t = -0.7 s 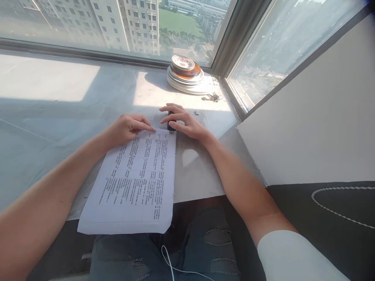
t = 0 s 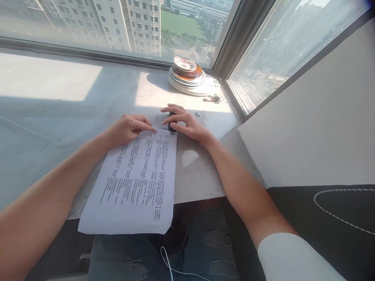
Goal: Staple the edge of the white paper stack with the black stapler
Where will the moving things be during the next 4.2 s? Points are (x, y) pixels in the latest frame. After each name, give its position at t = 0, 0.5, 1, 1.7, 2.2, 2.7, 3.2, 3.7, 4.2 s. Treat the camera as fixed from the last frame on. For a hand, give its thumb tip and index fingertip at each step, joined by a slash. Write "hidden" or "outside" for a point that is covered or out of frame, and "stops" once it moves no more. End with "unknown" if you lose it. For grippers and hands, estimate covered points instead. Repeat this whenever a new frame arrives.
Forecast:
white printed paper stack: (137, 180) (136, 180) (133, 182) (136, 178) (143, 165) (144, 159) (149, 163) stops
black stapler: (173, 123) (173, 123) (172, 118) (177, 115) (187, 107) (153, 124) (155, 126) (157, 126) (167, 133)
left hand: (143, 129)/(156, 134) (145, 129)/(155, 134) (148, 130)/(156, 133) (145, 126)/(153, 131) (153, 137)/(161, 128) (141, 118)/(147, 115) (136, 112)/(143, 110) (139, 111)/(146, 112) (127, 104)/(135, 106)
right hand: (169, 126)/(163, 127) (168, 128)/(162, 130) (166, 131)/(163, 135) (181, 114)/(173, 107) (186, 112)/(187, 107) (154, 128)/(155, 120) (157, 133)/(155, 126) (159, 133)/(155, 124) (170, 142)/(166, 131)

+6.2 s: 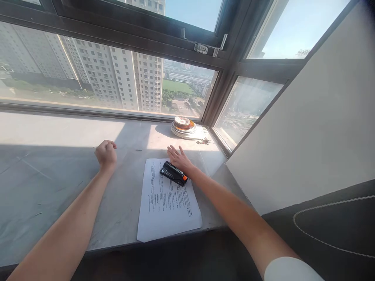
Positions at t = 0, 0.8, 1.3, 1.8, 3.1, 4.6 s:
black stapler: (174, 173) (170, 168) (170, 169) (167, 167) (162, 172) (163, 172)
small strip of staples: (139, 150) hidden hidden hidden (150, 154) (138, 154)
left hand: (112, 148)/(116, 147) (144, 150)/(145, 153) (153, 156)/(153, 158) (150, 150)/(150, 153) (151, 151)/(152, 148) (141, 154)/(142, 155)
right hand: (170, 158)/(165, 151) (164, 174)/(168, 168) (177, 177)/(166, 164) (169, 172)/(162, 166) (159, 171)/(159, 168) (162, 177)/(161, 167)

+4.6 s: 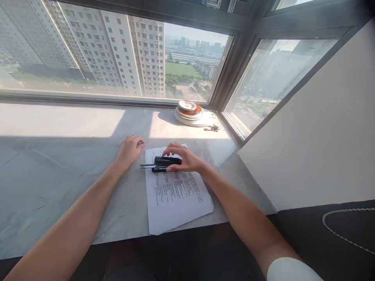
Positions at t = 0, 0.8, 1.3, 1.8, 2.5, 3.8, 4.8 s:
white printed paper stack: (175, 189) (175, 189) (175, 189) (175, 189) (175, 189) (163, 192) (160, 188)
black stapler: (166, 164) (172, 151) (171, 153) (171, 153) (181, 149) (190, 140) (188, 144)
left hand: (143, 144)/(144, 144) (159, 152)/(159, 150) (161, 155)/(161, 153) (161, 154)/(161, 153) (158, 152)/(160, 152) (156, 155)/(158, 150) (150, 148)/(158, 146)
right hand: (165, 170)/(164, 159) (170, 155)/(168, 149) (170, 156)/(167, 151) (169, 156)/(168, 150) (178, 152)/(177, 146) (190, 140)/(187, 135) (188, 145)/(182, 141)

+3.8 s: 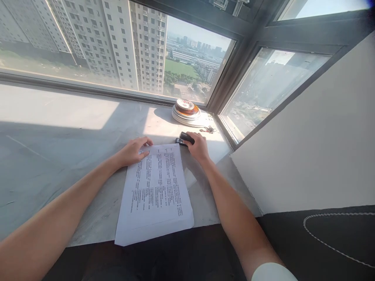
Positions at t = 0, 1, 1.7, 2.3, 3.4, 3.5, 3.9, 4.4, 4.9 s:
white printed paper stack: (154, 191) (152, 187) (153, 188) (154, 191) (153, 191) (153, 191) (154, 191) (156, 193) (148, 196)
black stapler: (186, 140) (183, 144) (179, 148) (181, 144) (181, 147) (182, 146) (181, 148) stops
left hand: (149, 152)/(152, 147) (143, 145)/(152, 143) (141, 145)/(150, 142) (143, 148)/(151, 146) (141, 147)/(148, 144) (141, 148)/(149, 145) (141, 147)/(149, 145) (152, 152)/(151, 147) (149, 148)/(150, 146)
right hand: (185, 140)/(183, 135) (182, 145)/(177, 140) (175, 147)/(173, 142) (181, 146)/(175, 141) (179, 144)/(178, 139) (181, 143)/(179, 138) (178, 145)/(177, 142) (180, 143)/(176, 139) (181, 146)/(173, 143)

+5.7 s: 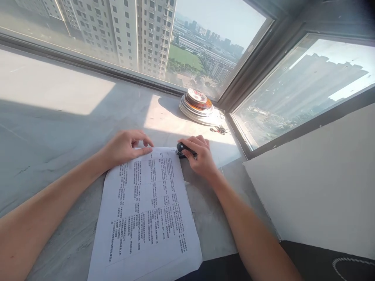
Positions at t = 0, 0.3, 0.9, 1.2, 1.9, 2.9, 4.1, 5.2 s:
white printed paper stack: (145, 211) (145, 211) (145, 214) (145, 213) (145, 213) (144, 214) (127, 229) (139, 223)
left hand: (153, 149)/(152, 149) (152, 149)/(151, 148) (152, 149)/(151, 148) (152, 149)/(151, 149) (151, 150)/(151, 149) (152, 150)/(151, 149) (155, 162)/(158, 160) (153, 154)/(157, 153)

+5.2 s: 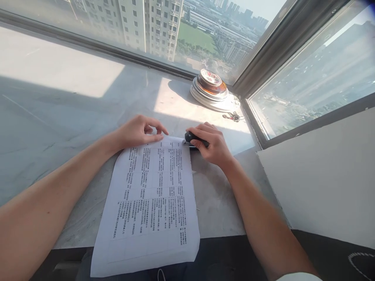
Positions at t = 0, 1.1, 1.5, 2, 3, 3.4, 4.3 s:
right hand: (192, 139)/(183, 135) (191, 138)/(184, 136) (195, 137)/(188, 134) (196, 138)/(190, 136) (199, 137)/(193, 137) (198, 139)/(190, 139) (193, 140)/(185, 139)

